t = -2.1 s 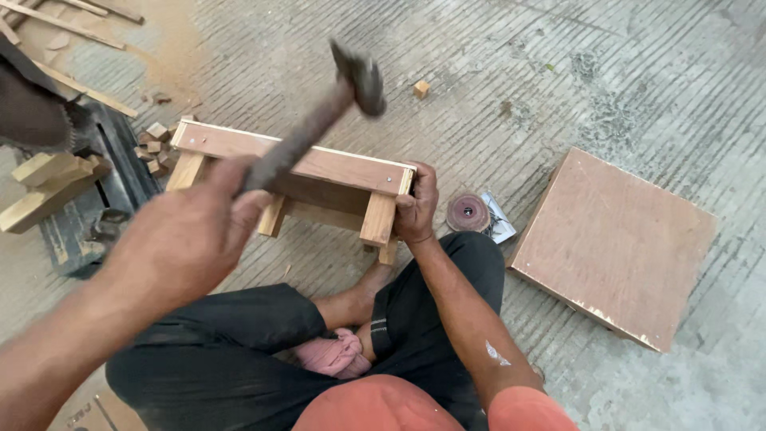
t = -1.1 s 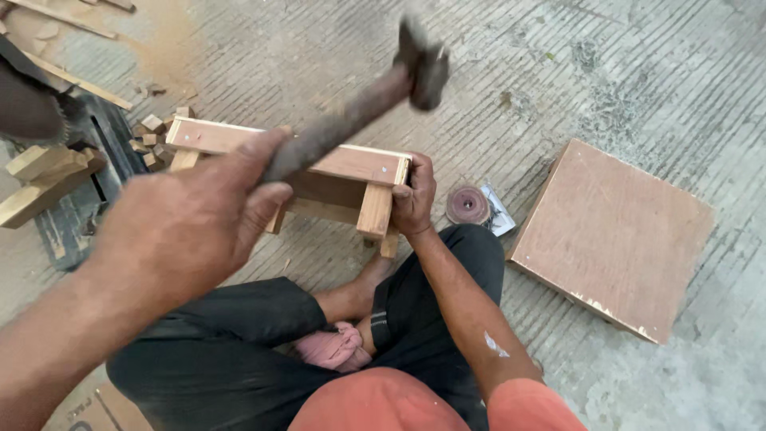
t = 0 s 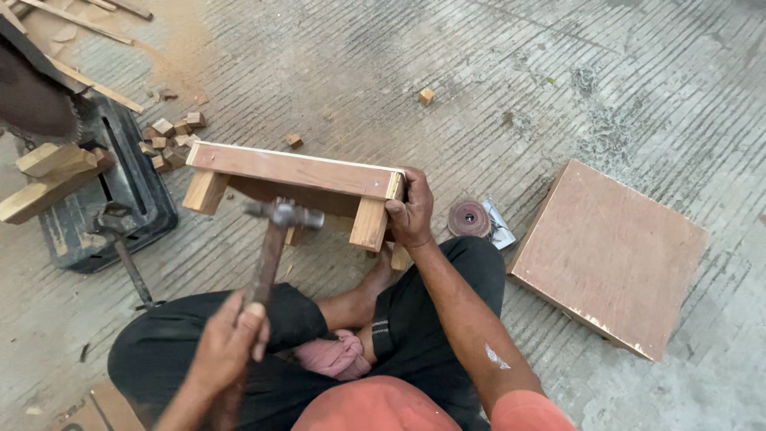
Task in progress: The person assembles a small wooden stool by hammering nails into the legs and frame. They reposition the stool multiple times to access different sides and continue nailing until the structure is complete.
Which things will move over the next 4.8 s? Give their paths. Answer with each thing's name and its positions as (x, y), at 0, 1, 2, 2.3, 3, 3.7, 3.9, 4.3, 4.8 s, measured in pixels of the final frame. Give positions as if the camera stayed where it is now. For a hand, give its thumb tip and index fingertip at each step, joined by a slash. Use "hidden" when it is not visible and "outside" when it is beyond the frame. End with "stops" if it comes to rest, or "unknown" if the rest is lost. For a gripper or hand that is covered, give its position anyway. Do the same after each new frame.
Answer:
hammer: (270, 257) (342, 304) stops
wooden stool with printed top: (299, 189) (269, 240) (282, 283) (280, 285) (303, 220) (470, 237) (585, 234) (661, 253) (655, 256)
left hand: (261, 304)/(269, 295) (337, 340)/(318, 276) (344, 377)/(345, 335) (338, 380)/(341, 336) (290, 331)/(341, 319) (395, 316)/(392, 294) (393, 316)/(392, 299) stops
right hand: (390, 205)/(399, 169) (388, 264)/(384, 231) (406, 243)/(377, 247) (408, 250)/(378, 250) (397, 215)/(393, 202) (575, 296)/(566, 260) (656, 330)/(665, 288) (681, 336)/(681, 313) (668, 329)/(665, 311)

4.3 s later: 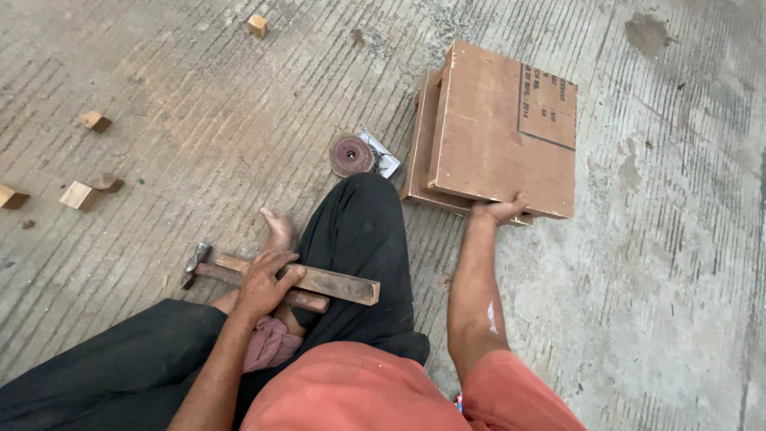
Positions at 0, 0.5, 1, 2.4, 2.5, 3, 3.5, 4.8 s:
wooden stool with printed top: (505, 129) (501, 134) (500, 133) (507, 145) (507, 145) (507, 145) hidden hidden
long wooden stick: (304, 277) (304, 278) (305, 275) (297, 276) (289, 278) (320, 266) hidden (289, 217)
left hand: (302, 272)/(295, 256) (300, 274)/(292, 258) (300, 273)/(290, 257) (296, 279)/(290, 260) (291, 281)/(286, 263) (304, 269)/(299, 252) (216, 154)/(198, 122) outside
right hand: (531, 192)/(528, 175) (522, 191)/(517, 177) (506, 211)/(498, 208) (369, 247)/(380, 212) (357, 272)/(367, 242) (373, 254)/(378, 231) unknown

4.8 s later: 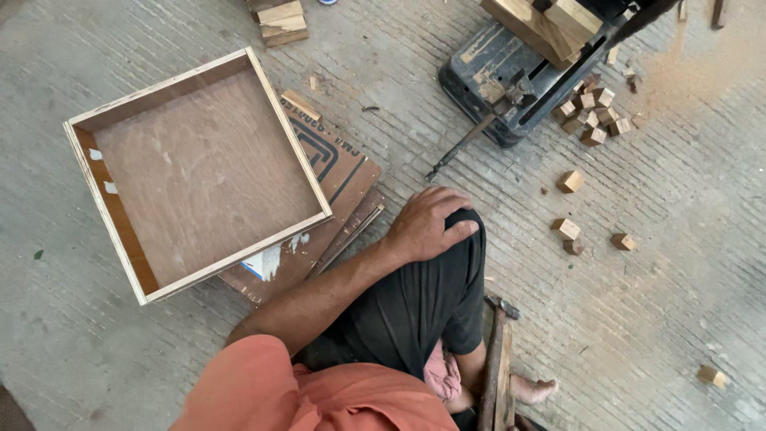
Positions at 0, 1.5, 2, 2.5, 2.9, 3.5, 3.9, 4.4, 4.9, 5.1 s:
brown wooden leg block: hidden hidden outside outside outside outside outside outside (298, 20) (322, 36)
pale wooden leg block: hidden hidden outside outside outside (370, 184) stops
streaked wooden leg block: (285, 32) (285, 32) (285, 32) (285, 32) (285, 32) (285, 32) (285, 32) (285, 32) (280, 56) (305, 71)
right hand: (515, 401)/(527, 393) (337, 212)/(332, 187) (332, 211)/(326, 185) (332, 210)/(324, 187) (329, 210)/(324, 186) (329, 210)/(326, 187) (325, 210)/(326, 190) (325, 207)/(326, 188) (327, 208)/(323, 193) (327, 216)/(322, 199)

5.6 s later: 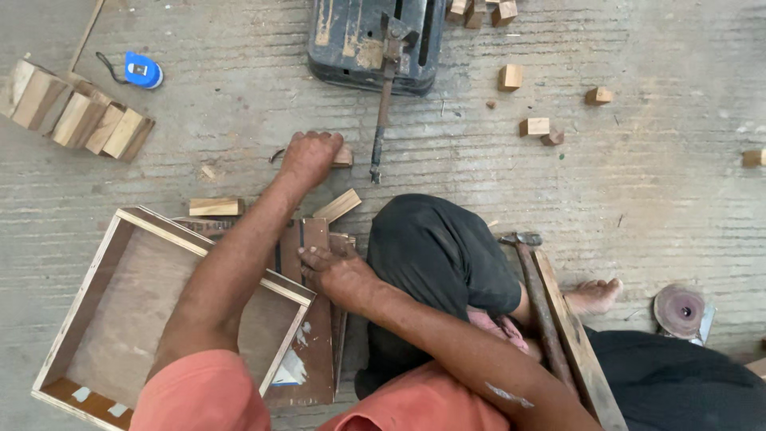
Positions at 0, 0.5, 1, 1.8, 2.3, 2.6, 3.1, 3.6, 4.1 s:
brown wooden leg block: (326, 148) (365, 189) outside outside outside outside outside outside outside
left hand: (328, 151)/(333, 147) (341, 179)/(346, 158) (508, 292)/(513, 271) outside outside outside outside/(656, 405) (656, 377)/(666, 349) outside/(635, 401)
right hand: (323, 286)/(309, 275) (346, 358)/(316, 335) (547, 358)/(563, 328) outside outside outside outside outside/(725, 422) (607, 393)/(615, 352)

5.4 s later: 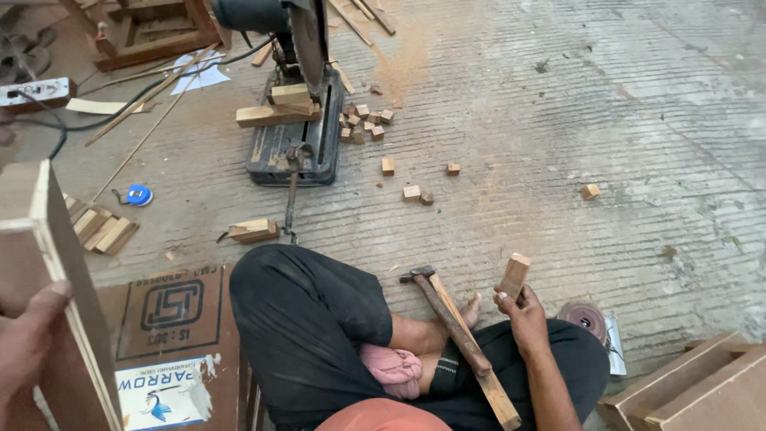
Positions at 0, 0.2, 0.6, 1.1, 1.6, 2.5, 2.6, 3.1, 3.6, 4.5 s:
square plywood tray frame: (54, 299) (94, 225) (341, 181) (534, 178) (523, 213) (518, 209) (520, 209) (523, 217) (510, 216) (505, 219)
brown wooden leg block: (513, 278) (516, 277) (531, 279) (608, 336) (504, 305) (485, 295) (487, 295) (455, 269) hidden hidden
left hand: (63, 285)/(88, 289) (37, 254)/(60, 250) (274, 58)/(267, 43) (500, 119)/(502, 111) (478, 218)/(476, 211) (454, 203)/(454, 207) (455, 202)/(455, 205) (461, 229)/(451, 225) (447, 246)/(435, 234) (440, 246)/(434, 238)
right hand: (502, 295)/(504, 284) (504, 294)/(507, 283) (515, 291)/(517, 282) (592, 334)/(600, 318) (493, 326)/(497, 304) (482, 315)/(494, 291) (483, 313)/(495, 289) (447, 275)/(455, 257) (437, 254)/(442, 244) (433, 265)/(437, 260)

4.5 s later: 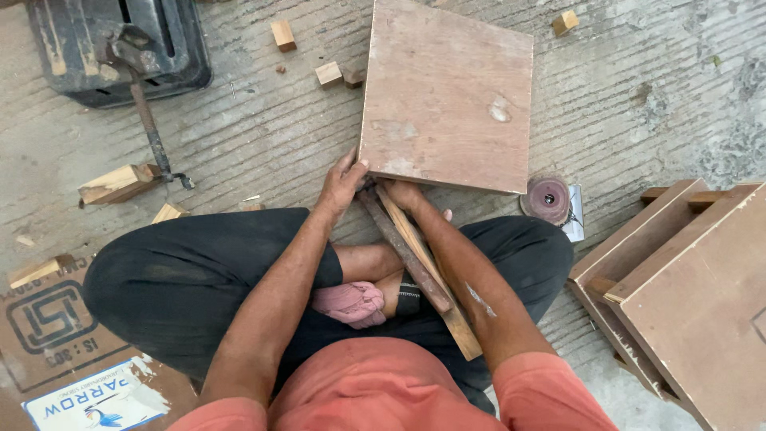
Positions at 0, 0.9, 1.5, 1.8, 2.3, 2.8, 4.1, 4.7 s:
square plywood tray frame: (448, 98) (445, 94) (440, 92) (434, 88) (427, 86) (430, 86) (449, 77) (467, 93)
left hand: (369, 153)/(361, 137) (374, 146)/(362, 128) (368, 137)/(356, 122) (350, 121)/(350, 115) (377, 139)/(355, 104) (375, 144)/(358, 96) (407, 159)/(377, 111) (407, 165)/(394, 118)
right hand: (369, 168)/(372, 158) (368, 171)/(365, 160) (387, 152)/(378, 138) (397, 146)/(382, 131) (399, 147)/(383, 135) (398, 147)/(386, 134) (433, 144)/(416, 134) (562, 224)/(581, 203)

